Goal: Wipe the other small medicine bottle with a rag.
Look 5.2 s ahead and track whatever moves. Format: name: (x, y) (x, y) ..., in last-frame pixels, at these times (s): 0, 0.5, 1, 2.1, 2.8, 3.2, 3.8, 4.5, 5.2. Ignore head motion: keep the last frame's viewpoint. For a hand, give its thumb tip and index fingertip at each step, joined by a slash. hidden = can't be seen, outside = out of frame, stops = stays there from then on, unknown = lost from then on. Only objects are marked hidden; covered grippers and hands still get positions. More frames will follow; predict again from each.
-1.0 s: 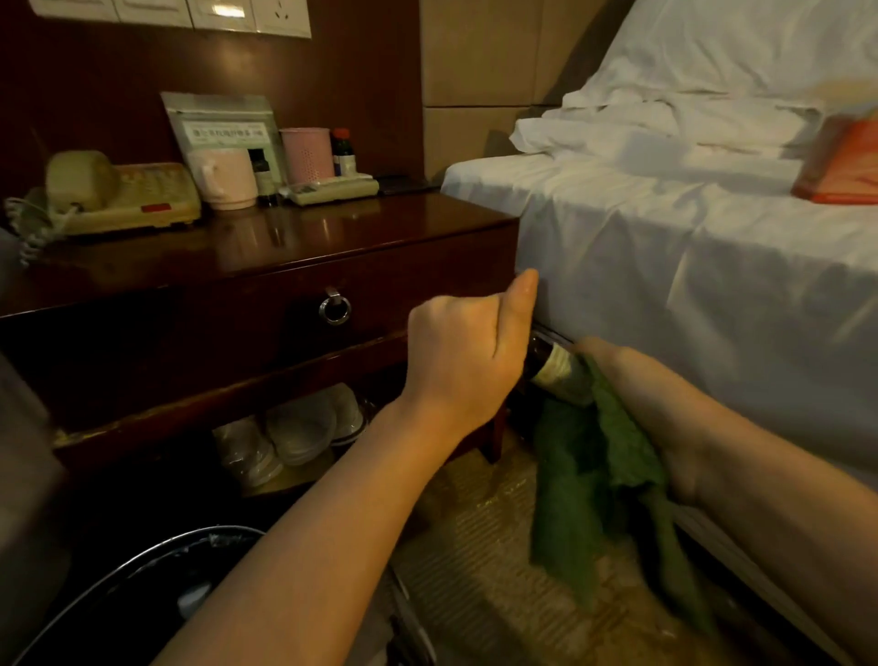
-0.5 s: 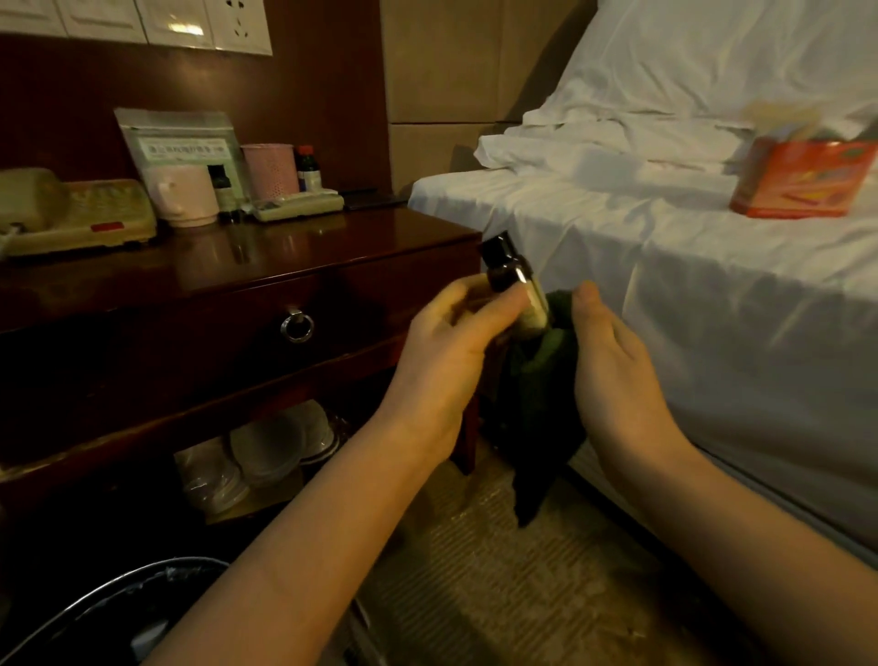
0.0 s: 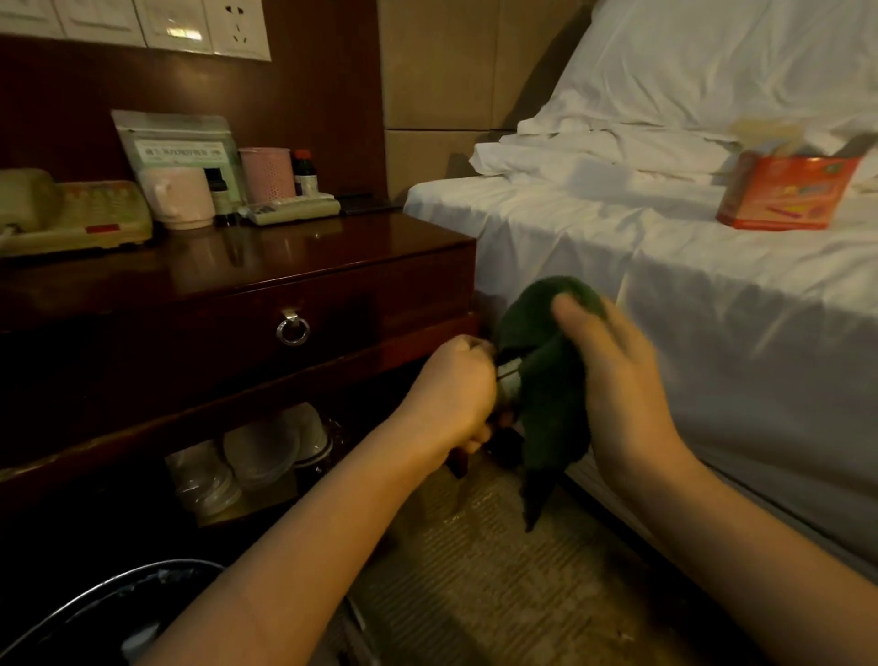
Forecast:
small dark medicine bottle with black cap and pale label: (508, 382) (489, 396) (486, 376) (460, 322) (423, 330) (446, 306) (409, 303) (330, 253) (268, 214)
green rag: (549, 378) (533, 356) (519, 373) (545, 391) (500, 373) (488, 341) (500, 331) (435, 348) (393, 251)
left hand: (484, 330)/(504, 338) (484, 389)/(495, 400) (457, 316)/(458, 275) (450, 295)/(518, 322) (409, 310)/(469, 323) (445, 292)/(510, 314) (396, 288)/(456, 283) (455, 323)/(473, 332) (279, 203)/(252, 192)
right hand: (542, 296)/(528, 310) (504, 311)/(519, 362) (511, 299)/(522, 365) (573, 312)/(540, 319) (494, 309)/(479, 312) (478, 302)/(474, 289) (513, 298)/(511, 284) (454, 364)/(425, 337) (382, 205)/(380, 226)

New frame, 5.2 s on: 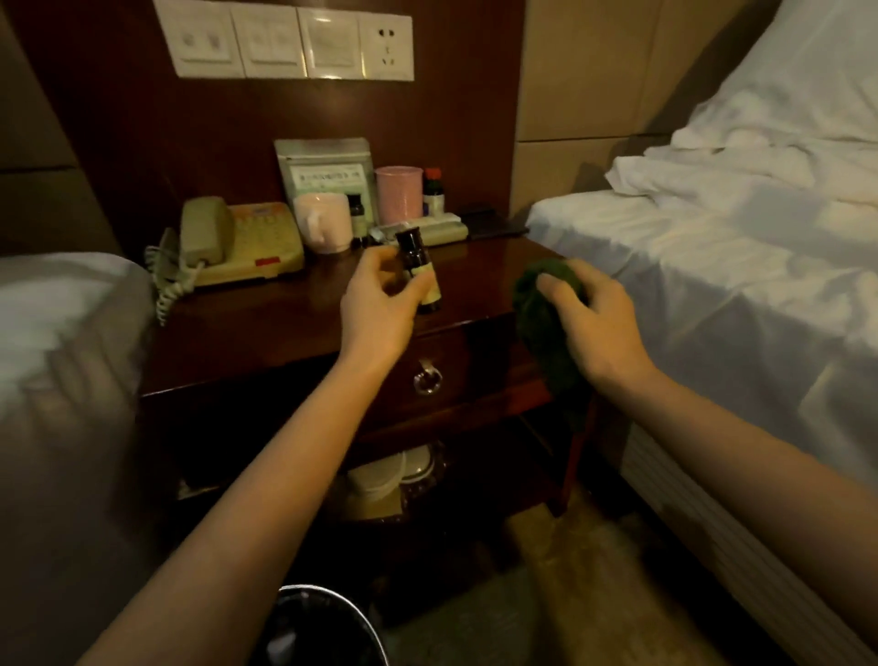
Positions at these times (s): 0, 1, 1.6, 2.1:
small dark medicine bottle with black cap and pale label: (420, 272) hidden hidden (377, 211)
green rag: (546, 323) (432, 273) (435, 261) (531, 268)
left hand: (433, 264)/(404, 246) (369, 219)/(366, 191) (405, 239)/(379, 196) (449, 272)/(447, 273)
right hand: (539, 272)/(534, 295) (411, 264)/(422, 268) (418, 251)/(430, 239) (519, 246)/(535, 245)

